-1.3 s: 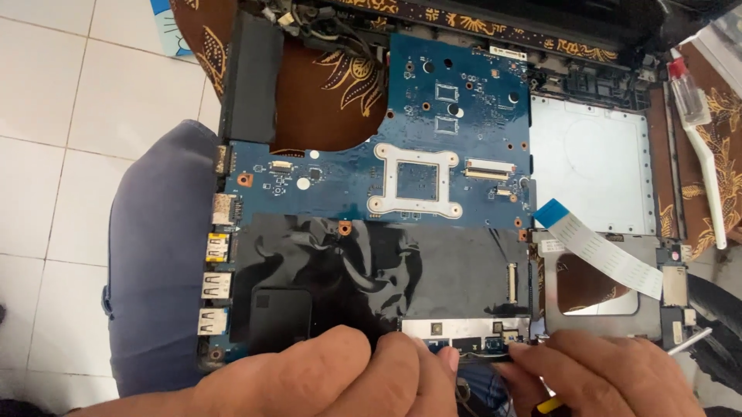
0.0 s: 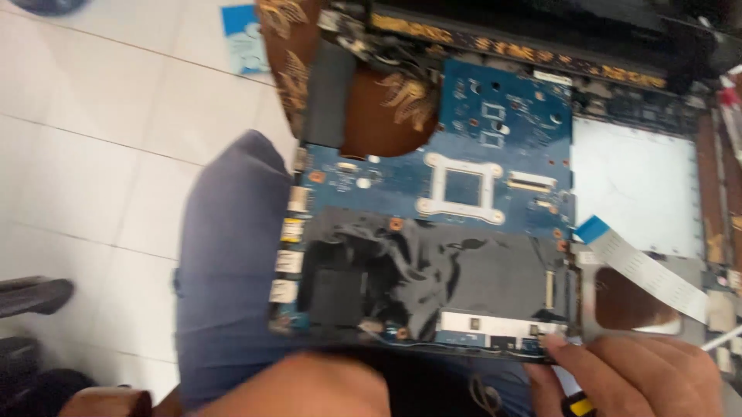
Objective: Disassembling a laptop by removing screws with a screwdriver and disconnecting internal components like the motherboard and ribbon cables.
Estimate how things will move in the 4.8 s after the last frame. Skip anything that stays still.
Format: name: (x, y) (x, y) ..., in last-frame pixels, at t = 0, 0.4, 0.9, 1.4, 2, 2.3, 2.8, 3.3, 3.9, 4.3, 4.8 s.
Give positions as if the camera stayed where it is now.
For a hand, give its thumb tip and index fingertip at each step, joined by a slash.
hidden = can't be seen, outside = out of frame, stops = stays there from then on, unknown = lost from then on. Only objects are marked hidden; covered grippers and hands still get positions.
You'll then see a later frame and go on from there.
opened laptop with blue motherboard: (487, 191) (486, 183) (480, 178) (485, 183) (474, 173) (468, 168) (477, 167) (492, 174) (497, 198) (469, 215) (471, 223)
yellow and black screwdriver: (582, 404) (562, 399) (535, 391) (503, 382) (372, 338) (375, 347) (363, 374) outside outside outside outside
right hand: (532, 377)/(546, 345) (539, 384)/(543, 327) (465, 380)/(445, 329) (439, 364)/(447, 314) (332, 336)/(331, 267) (330, 341)/(335, 277) (344, 345)/(344, 291) outside/(469, 353) (593, 409)/(596, 391) (593, 379)/(588, 372) outside/(567, 397)

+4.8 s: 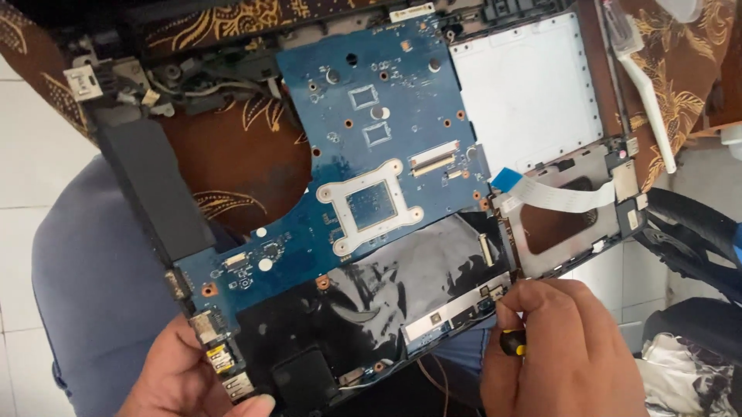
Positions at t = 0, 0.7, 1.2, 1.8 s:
opened laptop with blue motherboard: (380, 185) (376, 185) (367, 186) (362, 180)
yellow and black screwdriver: (515, 343) (512, 351) (535, 352) (529, 339)
left hand: (269, 404)/(241, 318) (262, 402)/(226, 342) (253, 398)/(221, 332) (243, 387)/(211, 333)
right hand: (512, 337)/(513, 314) (515, 338)/(508, 314) (499, 319)/(507, 272) (521, 317)/(477, 281)

